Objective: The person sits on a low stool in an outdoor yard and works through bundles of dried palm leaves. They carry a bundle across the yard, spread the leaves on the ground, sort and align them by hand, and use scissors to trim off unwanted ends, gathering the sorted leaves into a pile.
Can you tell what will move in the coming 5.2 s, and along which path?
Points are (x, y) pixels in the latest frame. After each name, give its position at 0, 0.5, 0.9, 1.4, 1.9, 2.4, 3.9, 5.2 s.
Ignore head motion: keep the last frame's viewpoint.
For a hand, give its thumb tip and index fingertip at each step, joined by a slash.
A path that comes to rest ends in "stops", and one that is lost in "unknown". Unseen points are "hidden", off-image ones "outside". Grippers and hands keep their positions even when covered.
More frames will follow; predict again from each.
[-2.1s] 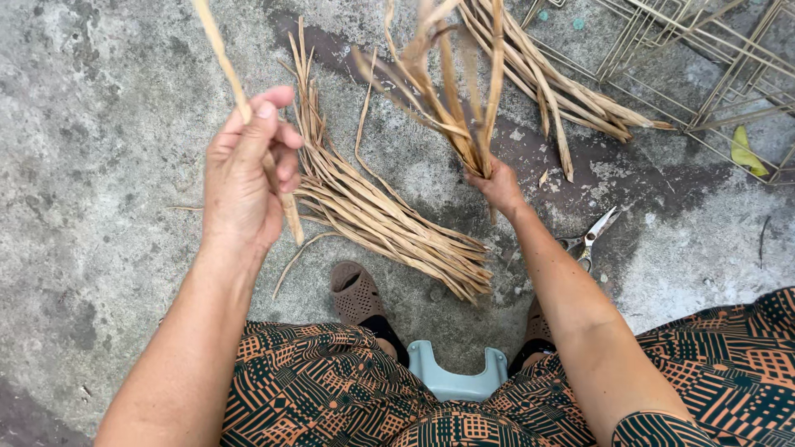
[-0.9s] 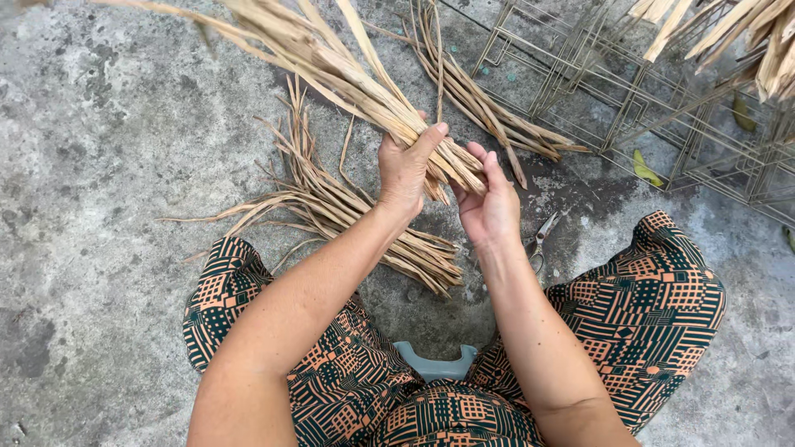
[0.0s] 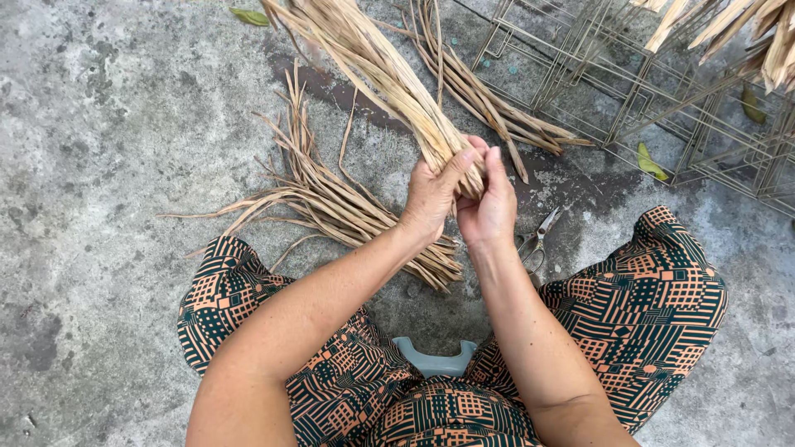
bundle of dried palm leaves: (388, 81) (428, 97) (380, 108) (338, 192) (349, 210) (344, 201) hidden hidden
bundle of thick dried palm leaves: (487, 99) (487, 99) (487, 99) (487, 99) (487, 99) (487, 99) (470, 91) (522, 116)
left hand: (467, 153)/(468, 142) (473, 228)/(469, 199) (427, 140)/(425, 122) (328, 138)/(332, 151) (388, 232)/(374, 183) (414, 264)/(431, 233) (408, 270)/(428, 247) (493, 181)/(475, 137)
right hand: (500, 151)/(474, 139) (435, 180)/(429, 177) (402, 210)/(403, 200) (409, 244)/(415, 228) (426, 264)/(423, 233) (418, 265)/(428, 240) (482, 146)/(494, 120) (444, 186)/(446, 167)

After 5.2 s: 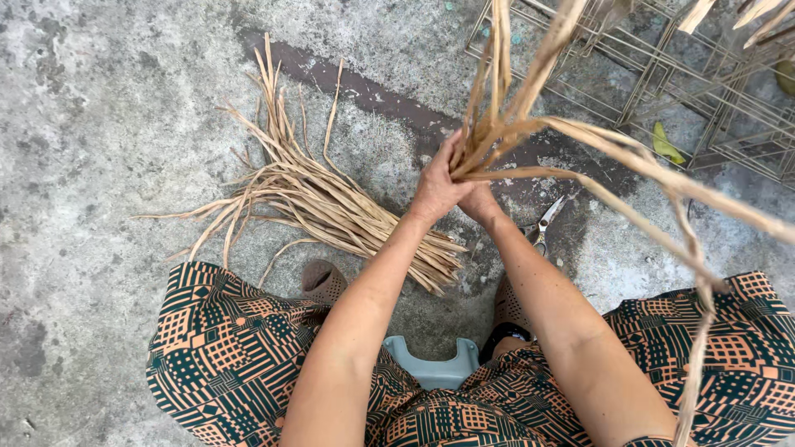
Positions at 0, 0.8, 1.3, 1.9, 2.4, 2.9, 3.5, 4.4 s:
bundle of thick dried palm leaves: (515, 118) (387, 64) (237, 34) (234, 31) (256, 26) (262, 24) (263, 35) (254, 42)
left hand: (486, 175)/(466, 124) (436, 53)/(432, 45) (318, 13)/outside (331, 23)/outside (369, 40)/(344, 11) (374, 38)/(350, 6) (359, 34)/outside (331, 44)/outside
right hand: (433, 178)/(435, 157) (417, 161)/(418, 136) (582, 83)/(523, 77) (562, 91)/(504, 76) (553, 86)/(488, 72) (464, 129)/(477, 118) (464, 140)/(478, 135) (442, 149)/(447, 140)

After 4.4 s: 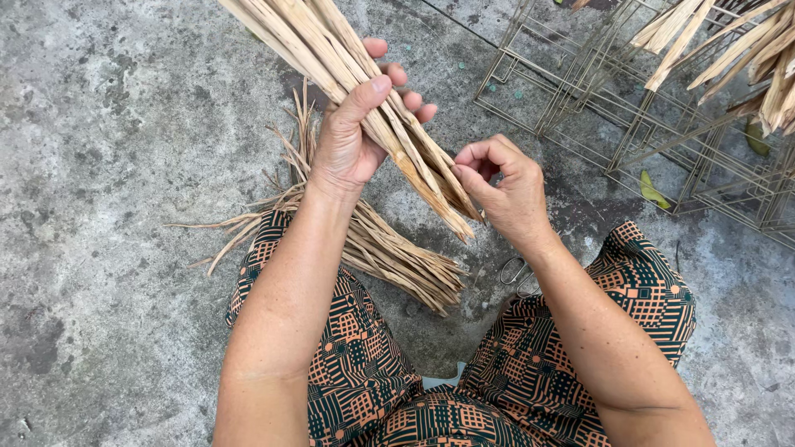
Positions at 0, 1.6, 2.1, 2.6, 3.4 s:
bundle of thick dried palm leaves: (342, 72) (340, 74) (419, 125) (354, 196) (356, 217)
left hand: (380, 82)/(378, 47) (409, 91)/(390, 76) (445, 114)/(442, 113) (306, 137)/(303, 139) (412, 282)/(445, 254)
right hand: (456, 169)/(461, 163) (515, 127)/(462, 128) (430, 204)/(433, 159) (432, 266)/(435, 227) (425, 299)/(440, 255)

